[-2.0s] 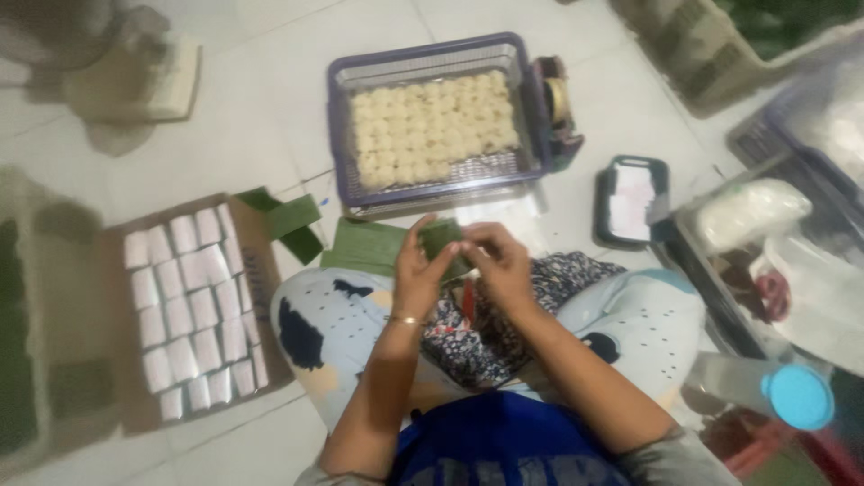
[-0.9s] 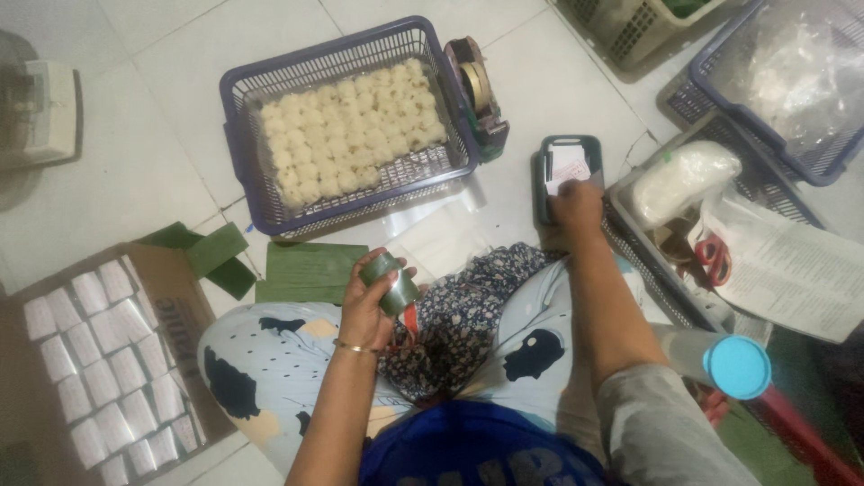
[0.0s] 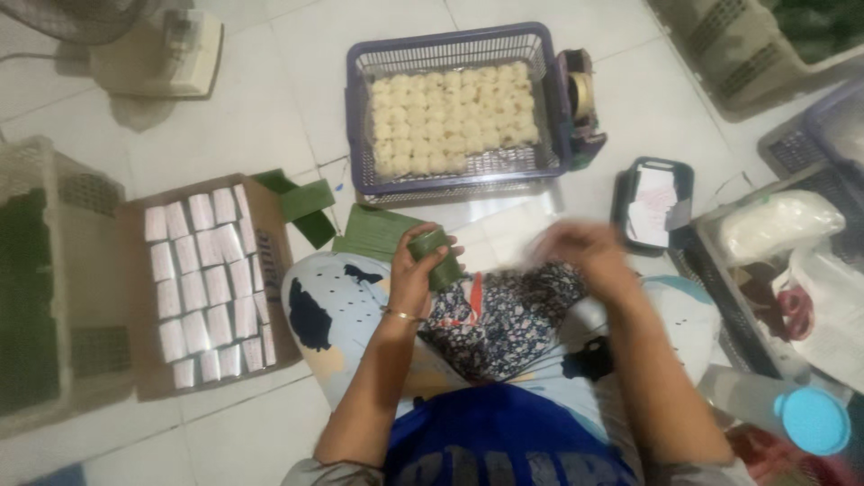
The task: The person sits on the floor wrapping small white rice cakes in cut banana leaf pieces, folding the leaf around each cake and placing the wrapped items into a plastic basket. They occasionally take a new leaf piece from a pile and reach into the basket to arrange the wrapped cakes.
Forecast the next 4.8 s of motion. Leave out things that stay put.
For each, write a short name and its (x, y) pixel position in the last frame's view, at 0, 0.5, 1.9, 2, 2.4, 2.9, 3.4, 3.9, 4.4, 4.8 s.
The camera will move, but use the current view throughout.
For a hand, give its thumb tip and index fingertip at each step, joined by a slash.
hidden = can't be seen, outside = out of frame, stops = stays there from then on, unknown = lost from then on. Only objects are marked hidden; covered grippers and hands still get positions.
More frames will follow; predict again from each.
banana leaf wrapped cake packet: (435, 258) (410, 278) (474, 260) (476, 249) (501, 223) (500, 211) (508, 241) (478, 286) (234, 336) (239, 339)
small printed paper label: (543, 251) (445, 264) hidden hidden hidden hidden hidden (484, 277) (235, 333) (239, 336)
left hand: (444, 251)/(432, 224) (431, 272)/(409, 224) (457, 255)/(461, 255) (456, 246)/(461, 247) (474, 222)/(477, 225) (488, 238)/(483, 227) (499, 266)/(496, 259) (490, 303)/(481, 267) (270, 337)/(238, 335) (271, 343)/(253, 352)
right hand: (556, 240)/(543, 250) (455, 254)/(455, 240) (597, 162)/(600, 165) (620, 135)/(620, 137) (603, 142)/(600, 144) (585, 165)/(584, 166) (512, 253)/(525, 227) (505, 291)/(498, 257) (451, 259)/(461, 211) (466, 253)/(473, 217)

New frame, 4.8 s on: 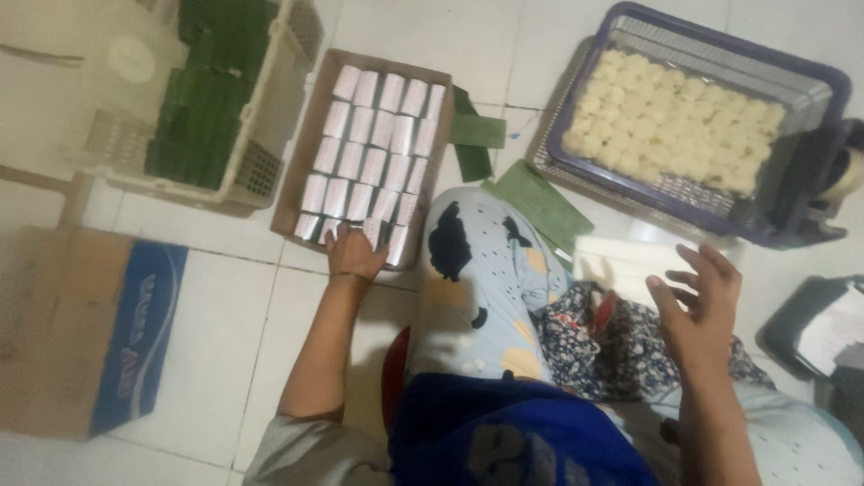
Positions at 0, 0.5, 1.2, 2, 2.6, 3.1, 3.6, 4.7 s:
translucent plastic wrapping sheet: hidden hidden hidden hidden (619, 267) (648, 269) (697, 274) (628, 136)
left hand: (385, 249)/(364, 248) (402, 215)/(383, 207) (656, 304)/(656, 302) (741, 326)/(745, 332) unknown
right hand: (651, 280)/(680, 249) (721, 295)/(735, 286) (726, 291)/(726, 288) (664, 276)/(657, 268) (666, 292)/(671, 275) (693, 278)/(695, 282) (770, 263)/(763, 254) (687, 258)/(682, 252)

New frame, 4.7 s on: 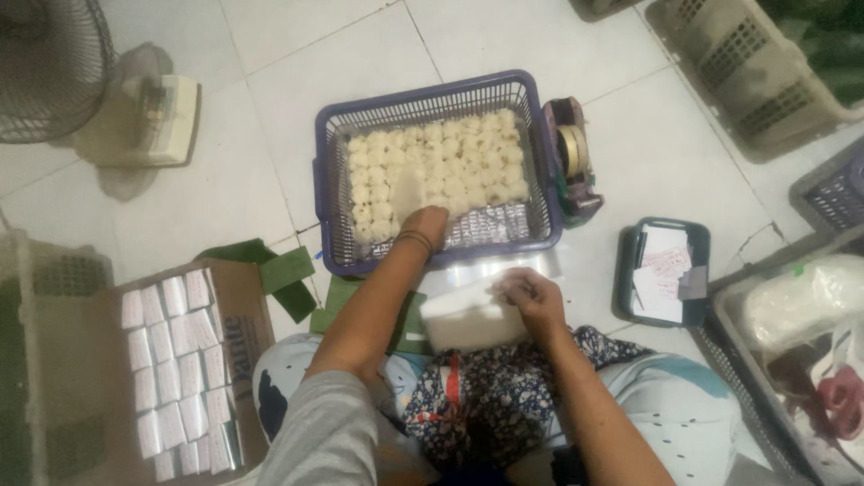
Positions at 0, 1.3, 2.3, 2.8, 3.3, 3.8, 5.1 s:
translucent plastic wrapping sheet: (412, 197) (428, 317) (414, 383) (406, 336) (435, 343) (474, 325) (408, 362)
small white rice cake: (437, 232) (456, 320) (397, 388) (411, 364) (426, 344) (466, 319) (404, 366)
cut banana leaf wrapper: (346, 308) (346, 308) (346, 308) (346, 308) (346, 308) (346, 308) (369, 390)
left hand: (438, 229)/(443, 223) (399, 344)/(404, 307) (423, 400)/(385, 335) (413, 359)/(414, 320) (439, 348)/(432, 323) (417, 312)/(418, 308) (356, 335)/(416, 326)
right hand: (506, 284)/(503, 278) (462, 327)/(471, 295) (407, 391)/(410, 363) (398, 411)/(415, 340) (449, 354)/(459, 315) (491, 323)/(476, 309) (411, 369)/(418, 345)

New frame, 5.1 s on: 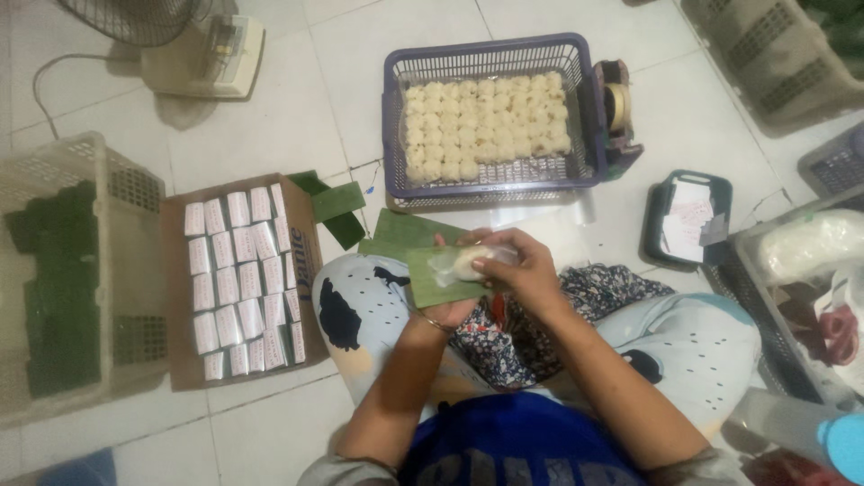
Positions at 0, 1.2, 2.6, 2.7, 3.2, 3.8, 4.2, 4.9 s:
cut banana leaf wrapper: (444, 275) (487, 248) (526, 251) (529, 250) (496, 241) (490, 248) (455, 272) (486, 262)
clear glossy plastic strip: (540, 212) (540, 212) (532, 213) (526, 211) (471, 253) (490, 248) (458, 271) (490, 260)
left hand: (430, 234)/(483, 231) (484, 256)/(464, 218) (483, 198)/(480, 202) (477, 197)/(473, 202) (448, 240)/(458, 244) (499, 253)/(481, 222) (464, 262)/(456, 247) (492, 253)/(483, 235)
right hand: (481, 262)/(484, 246) (495, 265)/(498, 245) (526, 248)/(536, 232) (530, 250)/(538, 235) (513, 243)/(520, 231) (513, 250)/(510, 244) (596, 243)/(605, 228) (676, 228)/(678, 224)

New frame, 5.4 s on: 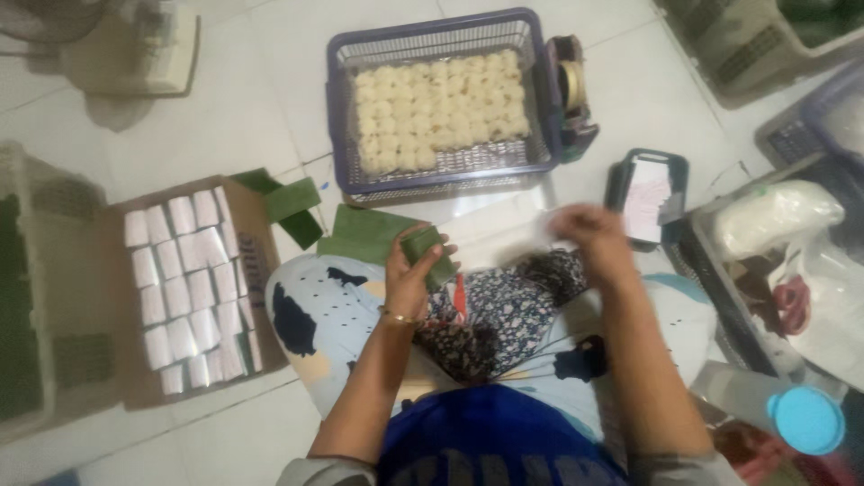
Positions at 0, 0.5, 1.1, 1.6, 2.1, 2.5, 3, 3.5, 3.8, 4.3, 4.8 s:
cut banana leaf wrapper: (429, 257) (397, 275) (400, 269) (453, 266) (461, 245) (465, 236) (456, 225) (455, 253) (457, 284) (352, 303) (166, 375)
clear glossy plastic strip: (429, 257) (407, 266) (411, 262) (455, 267) (458, 254) (461, 248) (460, 226) (463, 243) (472, 273) (381, 289) (178, 370)
small printed paper label: (552, 225) (436, 264) (411, 266) hidden hidden hidden hidden hidden hidden (353, 298) (162, 374)
left hand: (440, 249)/(425, 225) (428, 270)/(400, 217) (418, 261)/(403, 229) (443, 258)/(445, 254) (439, 242)/(446, 241) (444, 233)/(443, 232) (461, 251)/(457, 241) (459, 261)/(453, 251) (462, 289)/(461, 281) (382, 312)/(370, 294) (236, 356)/(214, 359)
right hand: (558, 223)/(554, 219) (447, 255)/(447, 246) (420, 296)/(427, 251) (470, 259)/(471, 230) (578, 123)/(578, 133) (590, 142)/(588, 135) (567, 160)/(567, 160) (471, 254)/(481, 256) (473, 293)/(463, 255) (420, 297)/(408, 241) (445, 244)/(449, 209)

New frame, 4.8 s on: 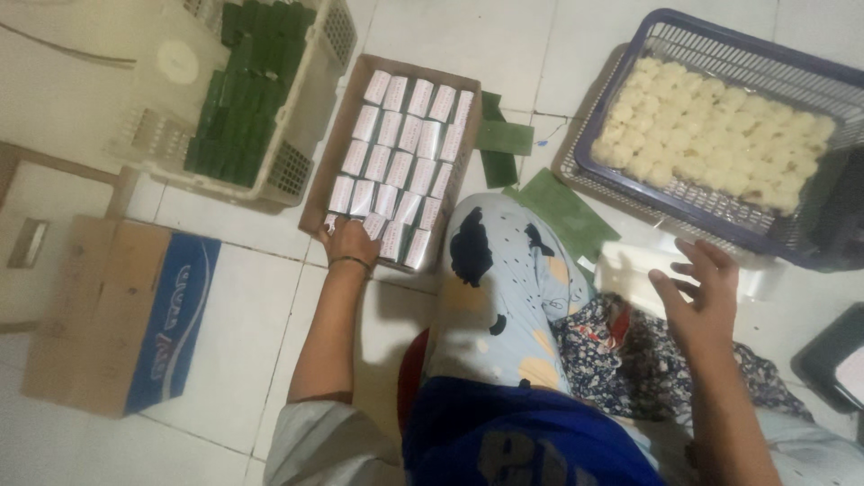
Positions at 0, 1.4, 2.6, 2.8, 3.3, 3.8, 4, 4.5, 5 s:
translucent plastic wrapping sheet: hidden (642, 273) (671, 150) outside (672, 153) (670, 148) (663, 156) (715, 261) (726, 270)
small white rice cake: hidden hidden hidden hidden hidden (642, 185) (656, 178) (705, 262) (710, 284)
left hand: (380, 243)/(362, 234) (633, 290)/(635, 282) (659, 135)/(653, 136) (720, 40)/outside (658, 180)/(654, 177) (651, 185)/(653, 171) (666, 171)/(660, 166) (686, 243)/(691, 241) (693, 235)/(739, 242)
right hand: (654, 274)/(678, 244) (674, 289)/(689, 267) (675, 286)/(668, 281) (681, 284)/(674, 278) (673, 285)/(664, 279) (674, 284)/(661, 280) (672, 283)/(659, 279) (699, 275)/(740, 250) (685, 301)/(727, 283)

